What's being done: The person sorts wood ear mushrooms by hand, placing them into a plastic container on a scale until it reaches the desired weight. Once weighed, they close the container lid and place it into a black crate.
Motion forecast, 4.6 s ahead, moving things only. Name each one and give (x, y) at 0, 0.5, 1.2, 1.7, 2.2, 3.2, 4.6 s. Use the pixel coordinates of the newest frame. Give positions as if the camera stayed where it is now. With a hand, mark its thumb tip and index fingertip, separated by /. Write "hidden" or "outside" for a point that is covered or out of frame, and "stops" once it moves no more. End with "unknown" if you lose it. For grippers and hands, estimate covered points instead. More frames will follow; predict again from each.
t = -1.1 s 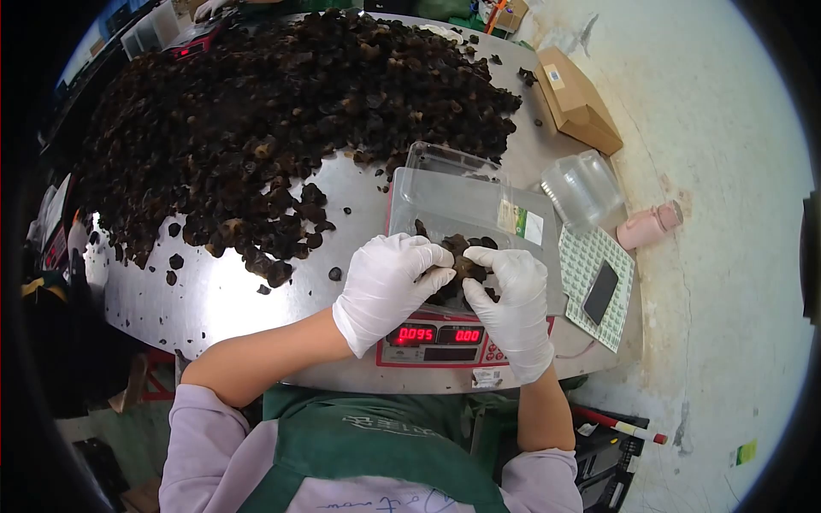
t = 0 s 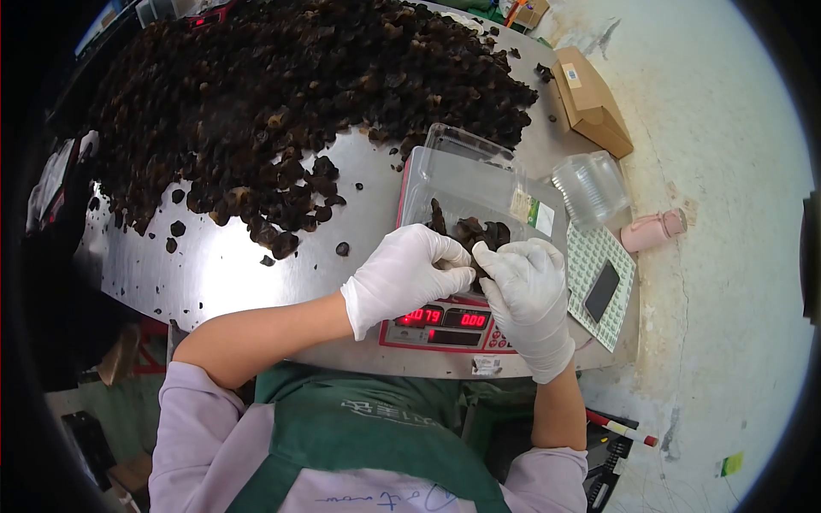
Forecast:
handful of wood ear mushrooms: (290, 195) (290, 195) (290, 195) (290, 195) (280, 200) (260, 257) (249, 265)
small dark wood ear mushroom piece: hidden hidden hidden (265, 243) (274, 250) (307, 294) (302, 295)
left hand: (466, 276)/(464, 273) (461, 283)/(466, 288) (285, 343)/(276, 351) (180, 308)/(178, 311) (259, 194)/(261, 171) (248, 266)/(246, 236) (273, 285)/(273, 251)
right hand: (487, 278)/(480, 244) (491, 289)/(480, 259) (497, 271)/(511, 225) (288, 257)/(280, 235) (293, 231)/(288, 216) (299, 308)/(290, 290) (306, 311)/(303, 291)

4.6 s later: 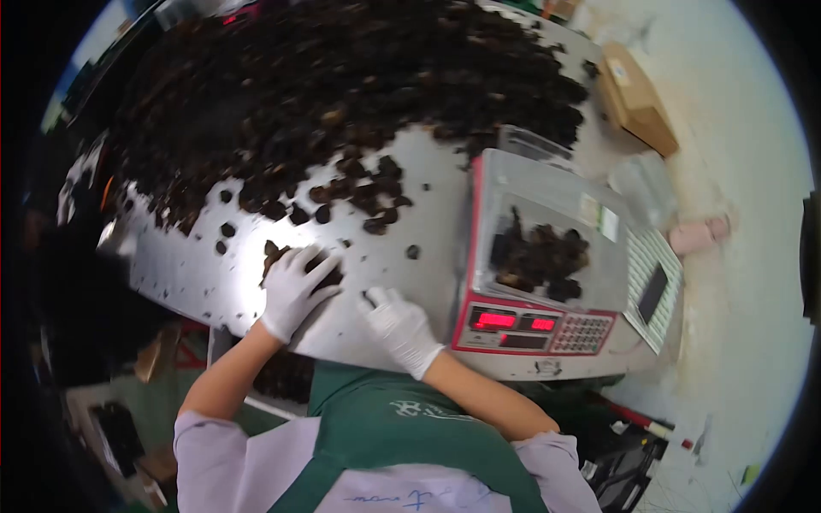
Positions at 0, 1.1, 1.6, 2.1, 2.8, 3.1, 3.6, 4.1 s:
handful of wood ear mushrooms: (308, 267) (552, 253) (536, 247) stops
light brown wood ear mushroom piece: hidden hidden (510, 233) (501, 242) (437, 222) (377, 274) hidden hidden
left hand: (338, 289)/(339, 254) (570, 285)/(589, 246) (519, 262)/(514, 201) (497, 246)/(512, 229) (423, 224)/(436, 192) (351, 259)/(374, 252) (247, 358)/(250, 341) (479, 272)/(479, 242)
right hand: (373, 315)/(370, 295) (602, 272)/(609, 256) (600, 280)/(613, 259) (590, 286)/(595, 272) (602, 298)/(601, 285) (610, 298)/(608, 285) (622, 292)/(622, 281) (629, 258)/(619, 244)

